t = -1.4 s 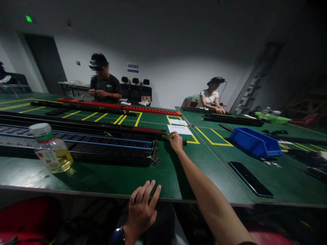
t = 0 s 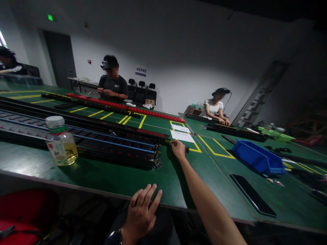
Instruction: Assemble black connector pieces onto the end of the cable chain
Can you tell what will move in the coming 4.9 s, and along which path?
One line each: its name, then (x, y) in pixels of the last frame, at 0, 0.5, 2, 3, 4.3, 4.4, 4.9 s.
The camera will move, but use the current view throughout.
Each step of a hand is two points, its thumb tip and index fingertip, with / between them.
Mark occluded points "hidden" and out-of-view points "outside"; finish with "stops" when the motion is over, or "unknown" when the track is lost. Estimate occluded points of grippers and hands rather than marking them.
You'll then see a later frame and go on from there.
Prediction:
black connector piece: (187, 150) (185, 149) (177, 140) hidden (174, 142) stops
right hand: (173, 144)/(172, 143) (190, 147)/(188, 143) (179, 143)/(178, 145) unknown

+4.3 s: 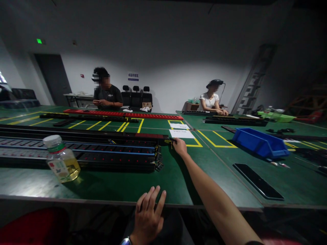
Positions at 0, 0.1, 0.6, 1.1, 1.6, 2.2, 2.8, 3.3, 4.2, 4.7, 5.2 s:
black connector piece: (159, 165) (159, 165) (159, 165) (159, 165) (161, 163) (179, 153) (184, 151) (184, 151) hidden hidden hidden
black end cap: hidden hidden hidden hidden hidden hidden hidden (164, 152) (180, 146) (185, 148) (183, 151)
right hand: (174, 142)/(172, 140) (173, 143)/(172, 141) (172, 142)/(172, 140) (178, 144)/(176, 139) (162, 160)/(161, 161) (183, 150)/(184, 154) (165, 152)/(164, 143) (164, 155)/(163, 149) (184, 145)/(182, 142) (187, 145)/(187, 143) (185, 148)/(184, 146)

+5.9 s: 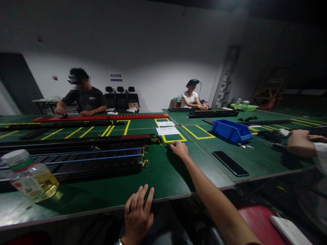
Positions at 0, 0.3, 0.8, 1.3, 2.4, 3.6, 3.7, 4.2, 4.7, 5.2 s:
right hand: (172, 145)/(172, 146) (169, 143)/(171, 148) (161, 146)/(160, 145) (142, 148)/(142, 149) (173, 140)/(171, 142) (160, 141)/(158, 143) (160, 140)/(159, 144) (165, 138)/(163, 138) (164, 143)/(163, 142) (156, 145)/(158, 146)

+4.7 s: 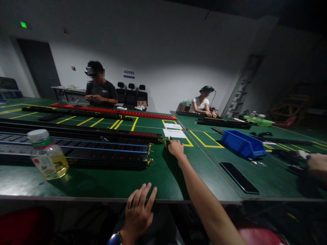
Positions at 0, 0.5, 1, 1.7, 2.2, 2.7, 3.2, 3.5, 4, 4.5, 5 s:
right hand: (171, 144)/(169, 143) (162, 145)/(163, 146) (167, 144)/(168, 147) (150, 146)/(151, 141) (150, 148)/(149, 140) (152, 146)/(148, 145) (151, 144)/(147, 145) (151, 140)/(150, 140) (149, 151)/(149, 152) (160, 139)/(160, 138) (149, 159)/(151, 161)

